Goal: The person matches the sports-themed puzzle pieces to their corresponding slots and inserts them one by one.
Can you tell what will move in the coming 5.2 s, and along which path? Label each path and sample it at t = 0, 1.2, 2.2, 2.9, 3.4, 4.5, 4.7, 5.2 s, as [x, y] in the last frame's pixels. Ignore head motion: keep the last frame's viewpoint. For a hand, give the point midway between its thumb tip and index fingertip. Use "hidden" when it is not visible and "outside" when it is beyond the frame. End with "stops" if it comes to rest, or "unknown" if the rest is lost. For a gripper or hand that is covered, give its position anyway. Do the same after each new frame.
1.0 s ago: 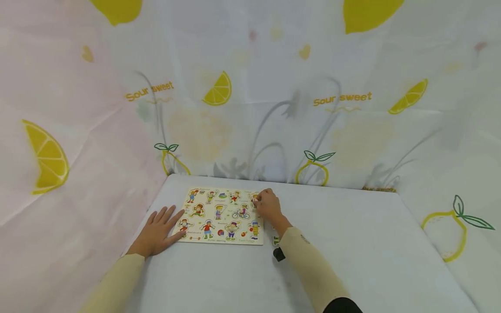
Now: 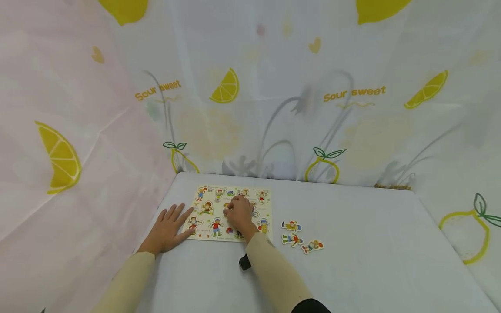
puzzle piece of child in yellow top and blue headgear: [291, 226] [291, 226] [291, 226] [291, 225] [290, 224] [266, 227] stops
right hand: [220, 211] [275, 195] [310, 203] [287, 227] [286, 225] [260, 225] stops

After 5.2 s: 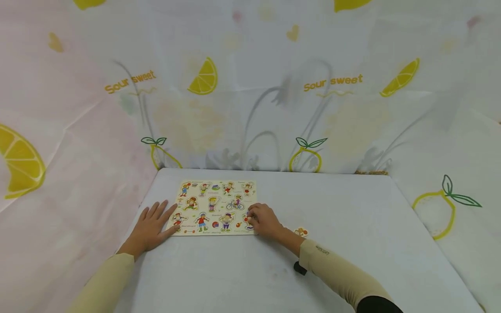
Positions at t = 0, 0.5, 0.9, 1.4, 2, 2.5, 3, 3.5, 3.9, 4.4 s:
puzzle piece of basketball player: [299, 234] [299, 234] [299, 234] [299, 234] [299, 234] [298, 233] [299, 217] [255, 184] [207, 183] [186, 190]
right hand: [244, 220] [257, 202] [289, 201] [302, 214] [295, 235] [293, 236] [294, 217] [250, 185] [205, 183] [180, 191]

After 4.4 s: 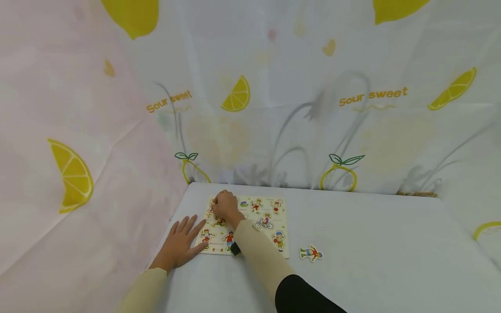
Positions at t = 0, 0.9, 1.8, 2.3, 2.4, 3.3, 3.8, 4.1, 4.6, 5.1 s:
puzzle piece of skater in red shirt and blue pants: [311, 254] [311, 254] [311, 254] [311, 254] [311, 254] [309, 250] [309, 248] [312, 244] [305, 238] [259, 231]
right hand: [209, 205] [234, 195] [325, 221] [325, 224] [318, 233] [305, 256] [308, 249] [306, 246] [298, 237] [251, 230]

